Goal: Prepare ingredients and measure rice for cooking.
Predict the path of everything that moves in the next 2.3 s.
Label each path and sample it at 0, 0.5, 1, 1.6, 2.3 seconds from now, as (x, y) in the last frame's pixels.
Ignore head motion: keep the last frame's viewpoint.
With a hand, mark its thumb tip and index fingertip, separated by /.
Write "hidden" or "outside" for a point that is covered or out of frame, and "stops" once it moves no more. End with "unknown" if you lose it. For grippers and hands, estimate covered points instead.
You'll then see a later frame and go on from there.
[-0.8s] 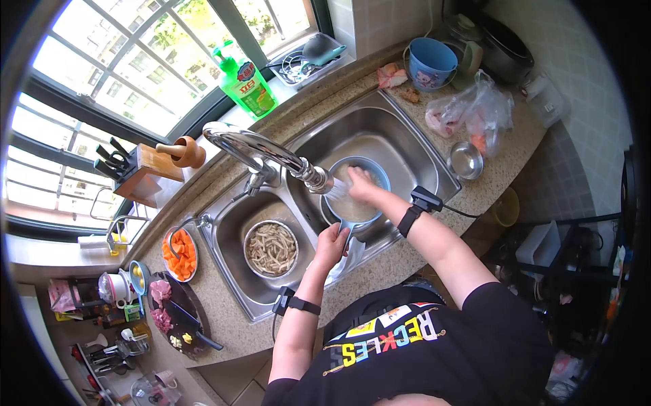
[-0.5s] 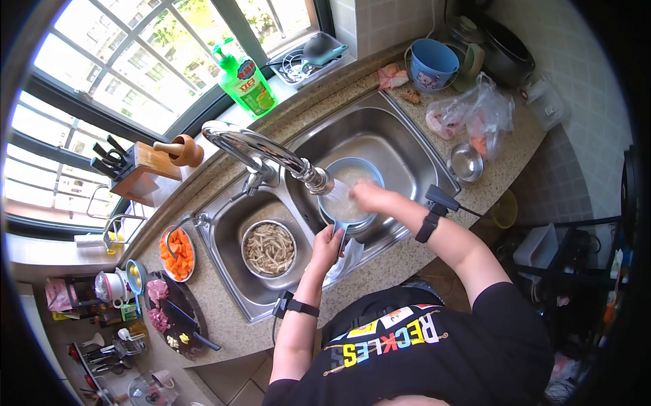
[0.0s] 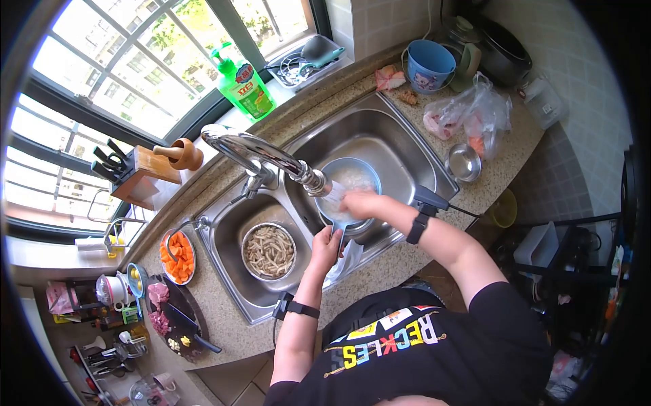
blue handled strainer with rice: (348, 191) (355, 189) (362, 188) (361, 189) (351, 202)
left hand: (341, 226)/(342, 234) (346, 225)/(346, 235) (354, 224)/(356, 231) (355, 225)/(356, 233) (347, 239)/(348, 247)
right hand: (352, 207)/(341, 205) (355, 208)/(344, 203) (358, 202)/(347, 193) (360, 206)/(348, 200) (352, 214)/(341, 210)

